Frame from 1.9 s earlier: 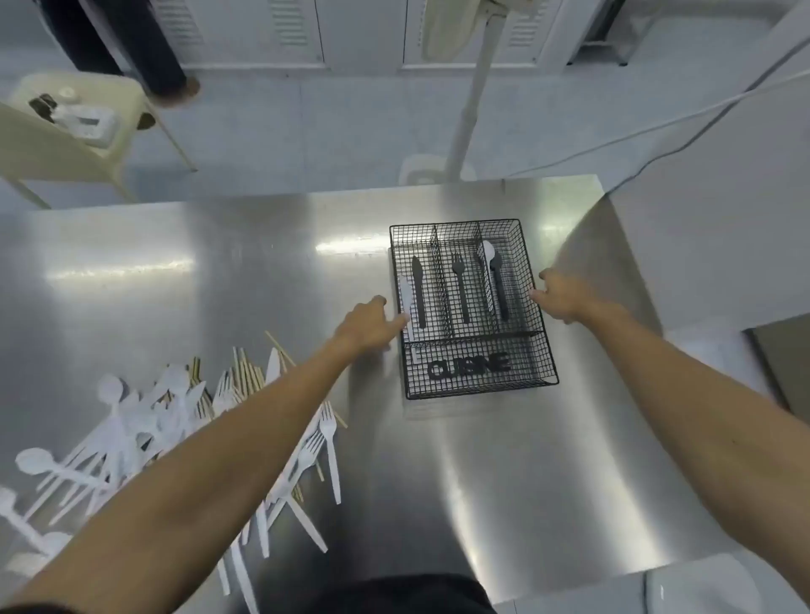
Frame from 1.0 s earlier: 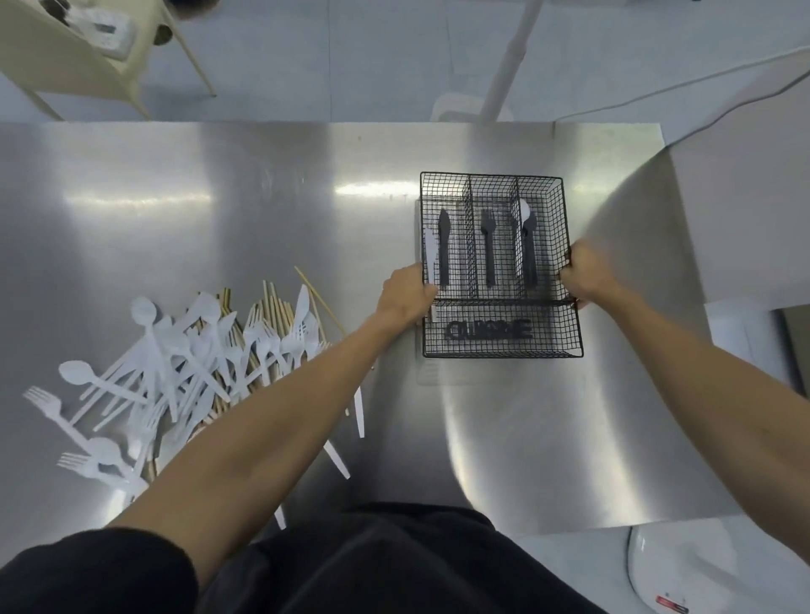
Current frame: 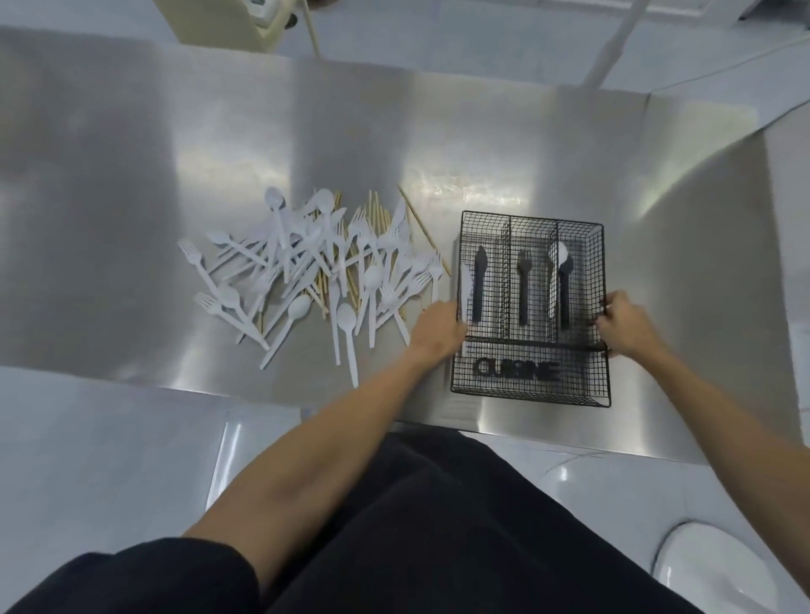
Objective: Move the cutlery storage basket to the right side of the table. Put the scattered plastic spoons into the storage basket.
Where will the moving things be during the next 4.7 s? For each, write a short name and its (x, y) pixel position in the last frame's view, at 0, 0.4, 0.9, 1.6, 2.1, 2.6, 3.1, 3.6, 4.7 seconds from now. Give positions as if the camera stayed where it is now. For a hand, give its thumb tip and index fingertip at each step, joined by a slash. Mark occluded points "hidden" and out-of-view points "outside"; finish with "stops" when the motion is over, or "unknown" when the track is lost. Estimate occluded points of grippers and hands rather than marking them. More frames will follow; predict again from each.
bunch of white plastic spoons: (287, 327) (287, 327) (287, 327) (287, 327) (287, 327) (289, 313) (295, 313) (274, 279) (229, 296)
bunch of white plastic spoons: (349, 337) (349, 337) (349, 337) (349, 337) (349, 337) (347, 327) (351, 321) (380, 294) (374, 286)
left hand: (458, 323)/(458, 330) (454, 321)/(456, 328) (455, 319)/(450, 316) (364, 271)/(360, 270) (259, 306)/(258, 301) (284, 331)/(276, 326) (286, 322)/(278, 326) (272, 299)/(262, 304) (236, 307)/(235, 320)
right hand: (607, 319)/(608, 310) (605, 315)/(605, 308) (604, 318)/(605, 310) (507, 258)/(521, 241) (347, 291)/(362, 283) (344, 344)/(355, 343) (348, 344)/(352, 347) (373, 306)/(377, 308) (366, 298)/(369, 314)

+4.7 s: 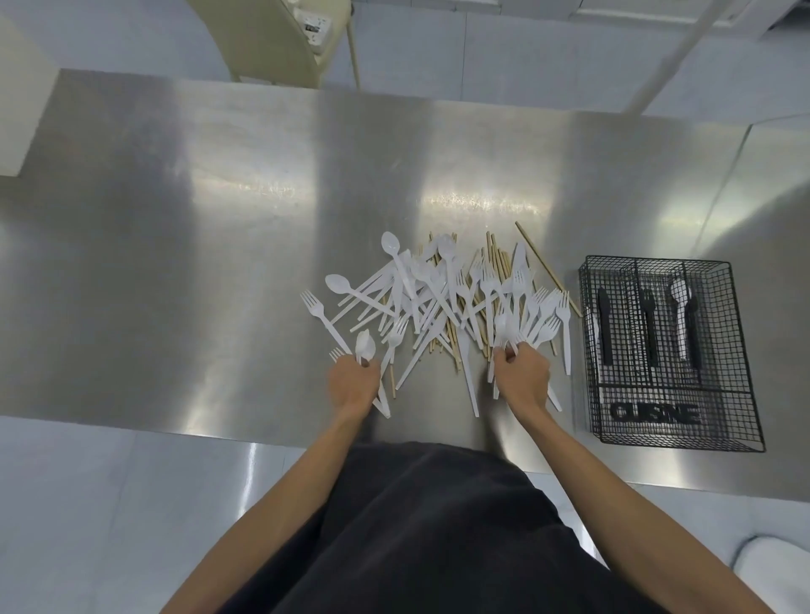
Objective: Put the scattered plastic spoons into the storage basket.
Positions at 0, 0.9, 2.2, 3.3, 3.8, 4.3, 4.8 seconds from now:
bunch of white plastic spoons: (364, 351) (403, 316) (636, 303) (700, 326) (700, 332) stops
bunch of white plastic spoons: (509, 334) (519, 333) (694, 306) (711, 329) stops
left hand: (372, 361)/(370, 374) (402, 336)/(406, 350) (654, 317)/(653, 333) (730, 332)/(710, 350) (582, 342)/(575, 355) (465, 357)/(462, 373) (401, 339)/(402, 347)
right hand: (503, 347)/(506, 363) (521, 347)/(518, 361) (712, 336)/(708, 330) (757, 357)/(752, 353) (641, 340)/(638, 333) (529, 356)/(532, 348) (468, 333)/(473, 328)

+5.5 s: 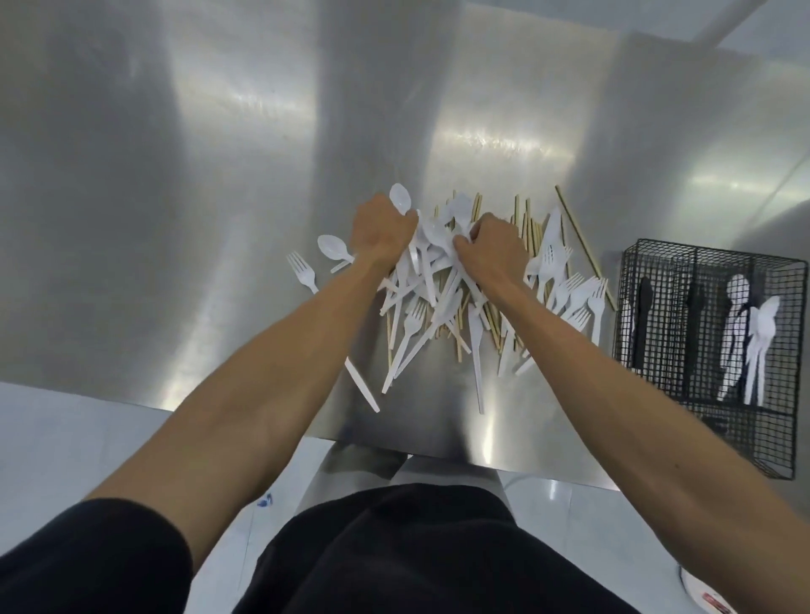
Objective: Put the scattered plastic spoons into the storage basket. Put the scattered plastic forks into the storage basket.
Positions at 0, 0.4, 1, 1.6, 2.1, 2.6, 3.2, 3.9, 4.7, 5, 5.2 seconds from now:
bunch of white plastic spoons: (402, 205) (394, 197) (336, 258) (349, 247) (459, 253) (658, 284) (756, 307) (780, 330) (756, 358) stops
bunch of white plastic spoons: (462, 215) (459, 204) (433, 240) (446, 247) (524, 269) (731, 299) (755, 328) (759, 350) stops
left hand: (411, 209)/(392, 217) (385, 205)/(383, 223) (358, 270)/(347, 284) (360, 267)/(357, 275) (455, 276)/(447, 288) (647, 309)/(641, 329) (735, 330)/(732, 353) (806, 341)/(761, 346) (608, 342)/(592, 363) (500, 367)/(495, 379) (477, 379)/(470, 388)
right hand: (460, 234)/(475, 240) (460, 222)/(476, 228) (442, 258)/(460, 264) (454, 263)/(461, 270) (536, 302)/(536, 308) (743, 334)/(732, 339) (777, 362)/(766, 360) outside (670, 350)/(665, 335) (577, 372)/(577, 358) (553, 382)/(560, 372)

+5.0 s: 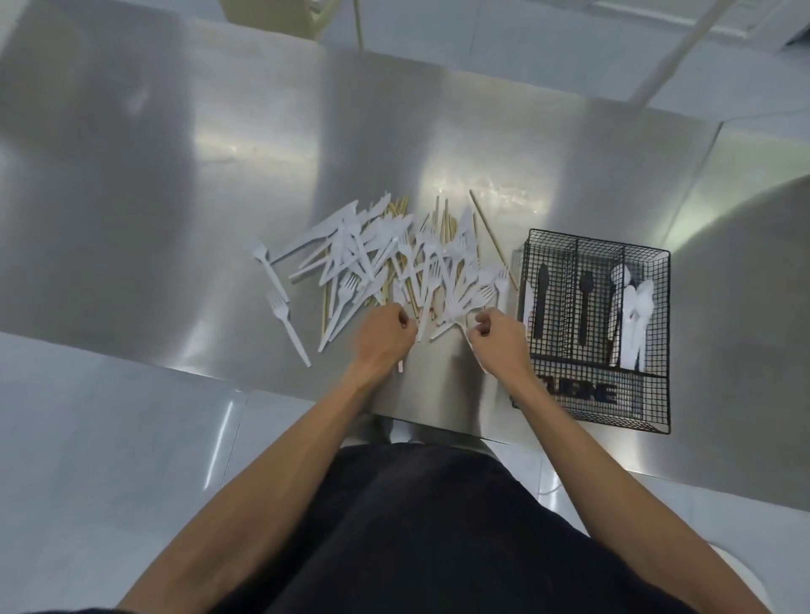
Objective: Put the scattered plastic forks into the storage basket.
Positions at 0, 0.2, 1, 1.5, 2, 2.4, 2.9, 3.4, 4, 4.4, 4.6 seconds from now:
bunch of white plastic forks: (343, 301) (343, 301) (342, 292) (339, 294) (339, 260) (353, 233) (356, 233) (350, 243) (376, 236) (395, 232) (397, 231)
bunch of white plastic forks: (461, 319) (457, 322) (452, 334) (484, 302) (487, 293) (493, 286) (491, 282) (499, 281) (496, 273) stops
left hand: (408, 320)/(404, 331) (390, 331)/(385, 339) (326, 312)/(323, 316) (322, 313)/(316, 322) (328, 266)/(333, 281) (366, 246)/(350, 249) (364, 247)/(353, 264) (345, 258)/(349, 262) (374, 251)/(368, 258) (419, 256)/(399, 267) (413, 266)/(401, 274)
right hand: (474, 328)/(478, 319) (459, 341)/(467, 334) (450, 345)/(455, 347) (471, 311)/(477, 321) (470, 303)/(470, 316) (475, 302)/(473, 307) (465, 296)/(462, 302) (485, 291)/(485, 286) (474, 283)/(475, 293) (481, 280)/(475, 294) (491, 283)/(485, 295)

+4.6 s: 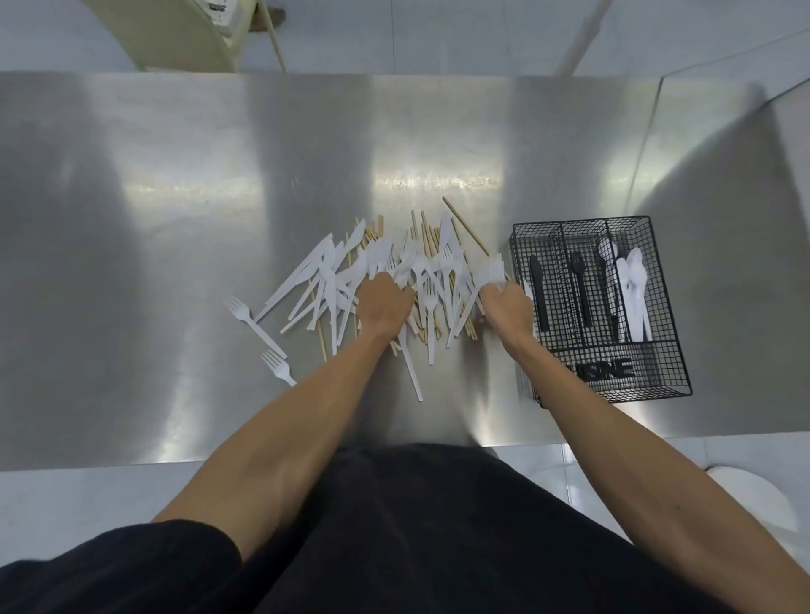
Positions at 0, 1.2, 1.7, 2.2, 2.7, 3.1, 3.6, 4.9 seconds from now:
bunch of white plastic forks: (382, 260) (590, 254) (631, 261) (615, 250) (599, 264) (587, 284) stops
bunch of white plastic forks: (494, 273) (639, 271) (636, 267) (624, 254) (612, 251) (592, 262) (589, 263) (591, 285)
bunch of white plastic forks: hidden (436, 309) (436, 309) (436, 309) (436, 309) (436, 309) (436, 309) (435, 290)
bunch of white plastic forks: hidden (506, 294) (506, 294) (506, 294) (506, 294) (506, 294) hidden (496, 278)
left hand: (407, 291)/(397, 302) (581, 265)/(576, 296) (628, 268)/(622, 292) (618, 264)/(614, 275) (599, 281)/(606, 290) (591, 265)/(580, 261) (554, 285)/(550, 286) (468, 302)/(452, 304)
right hand: (490, 290)/(486, 302) (649, 297)/(644, 294) (650, 282)/(650, 287) (640, 279)/(637, 275) (629, 276)/(630, 275) (608, 281)/(608, 285) (593, 292)/(598, 297) (511, 303)/(500, 304)

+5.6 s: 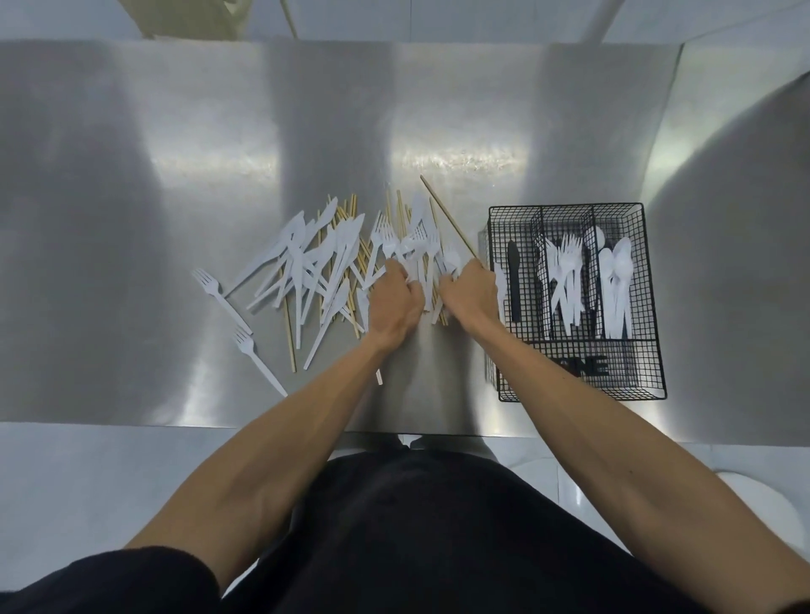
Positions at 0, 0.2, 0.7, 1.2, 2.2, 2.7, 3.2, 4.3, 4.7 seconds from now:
bunch of white plastic forks: (405, 256) (396, 256) (388, 244) (379, 250) (422, 268) (525, 236) (532, 235) (581, 253) (581, 258)
bunch of white plastic forks: (452, 262) (444, 260) (445, 255) (450, 242) (456, 241) (567, 230) (577, 253) (592, 283) (592, 283)
left hand: (408, 285)/(404, 282) (395, 269)/(384, 268) (391, 257)/(380, 259) (379, 270)/(374, 277) (433, 284)/(423, 294) (524, 249)/(515, 259) (521, 255)/(525, 274) (582, 269)/(571, 281) (586, 279)/(574, 283)
right hand: (451, 274)/(463, 277) (440, 268)/(450, 286) (443, 264)/(453, 279) (447, 256)/(454, 261) (462, 260)/(466, 267) (568, 253)/(559, 258) (575, 276)/(573, 280) (631, 276)/(621, 268) (632, 277)/(623, 268)

